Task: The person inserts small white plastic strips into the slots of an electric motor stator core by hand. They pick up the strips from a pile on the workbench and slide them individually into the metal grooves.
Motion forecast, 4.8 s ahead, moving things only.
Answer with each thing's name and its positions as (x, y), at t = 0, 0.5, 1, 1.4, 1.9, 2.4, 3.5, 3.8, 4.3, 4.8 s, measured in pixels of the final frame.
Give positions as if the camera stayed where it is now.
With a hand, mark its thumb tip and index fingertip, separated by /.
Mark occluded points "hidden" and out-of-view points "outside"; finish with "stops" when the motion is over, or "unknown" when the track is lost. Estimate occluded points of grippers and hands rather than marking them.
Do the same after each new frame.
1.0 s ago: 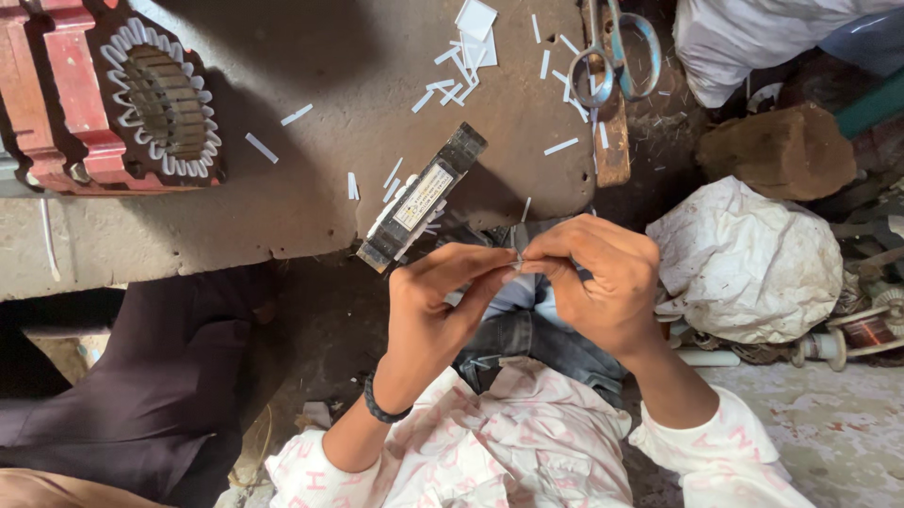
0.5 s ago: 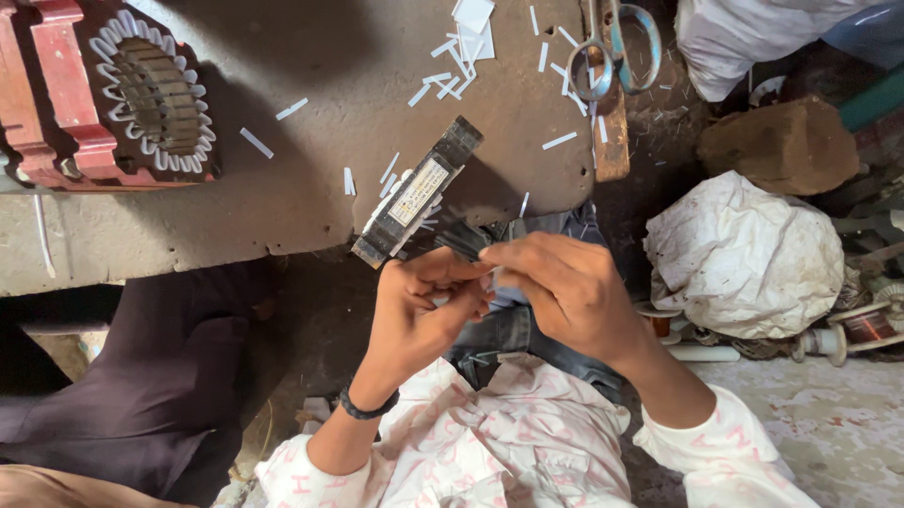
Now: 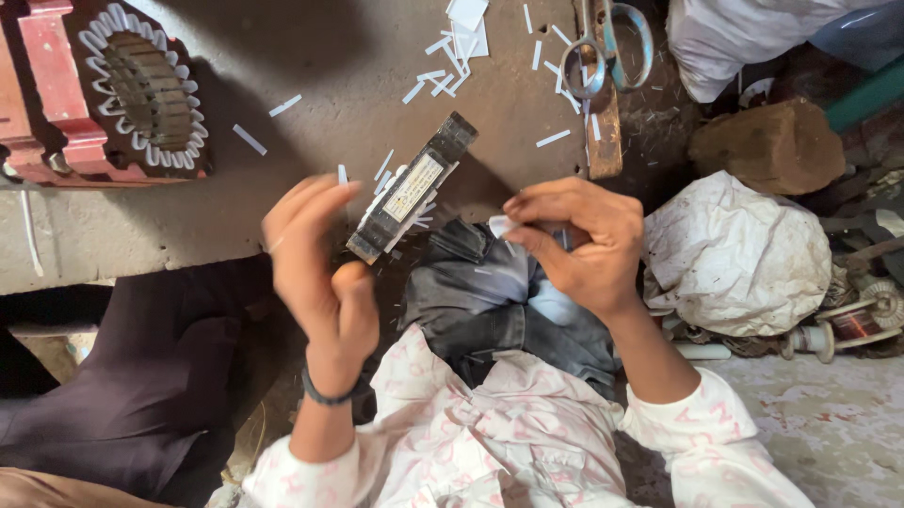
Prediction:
small laminated metal stator core: (411, 188) (460, 141) (459, 134) (465, 134) (451, 133) (450, 158) (450, 158) (446, 152) (437, 113) (440, 117)
white plastic insulation strip: (500, 226) (481, 171) (476, 180) hidden hidden hidden hidden hidden hidden hidden
white plastic insulation strip: (470, 40) (470, 40) (470, 40) (470, 40) (470, 40) (516, 217) (483, 266) (474, 173) (471, 144) hidden
left hand: (361, 261)/(387, 233) (478, 160)/(416, 201) (468, 133)/(417, 195) (476, 153)/(414, 201) (462, 96)/(415, 173) (450, 289)/(434, 273) (447, 268)/(449, 265) (400, 234)/(398, 181) (379, 164)/(414, 147) (391, 166)/(417, 155)
right hand: (510, 229)/(517, 215) (488, 175)/(492, 163) (479, 188)/(489, 161) (472, 153)/(522, 126) (504, 123)/(495, 81) (520, 224)/(530, 213) (500, 255)/(494, 247) (488, 173)/(495, 167) (472, 152)/(482, 136) (472, 129)/(507, 114)

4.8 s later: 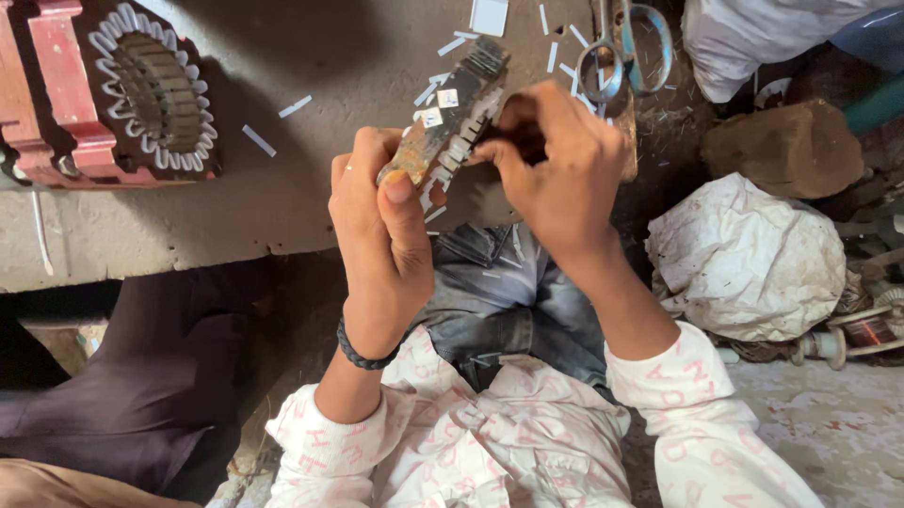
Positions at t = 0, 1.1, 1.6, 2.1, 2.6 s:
small laminated metal stator core: (445, 124) (447, 160) stops
white plastic insulation strip: (489, 16) (533, 197) (524, 266) (499, 282) (480, 201)
left hand: (395, 174)/(421, 161) (365, 281)/(355, 222) (509, 276)/(507, 265) (482, 281)/(491, 278) (384, 254)/(383, 224)
right hand: (477, 135)/(512, 120) (517, 224)/(536, 206) (532, 258)/(542, 243) (515, 283)/(509, 268) (496, 203)/(498, 200)

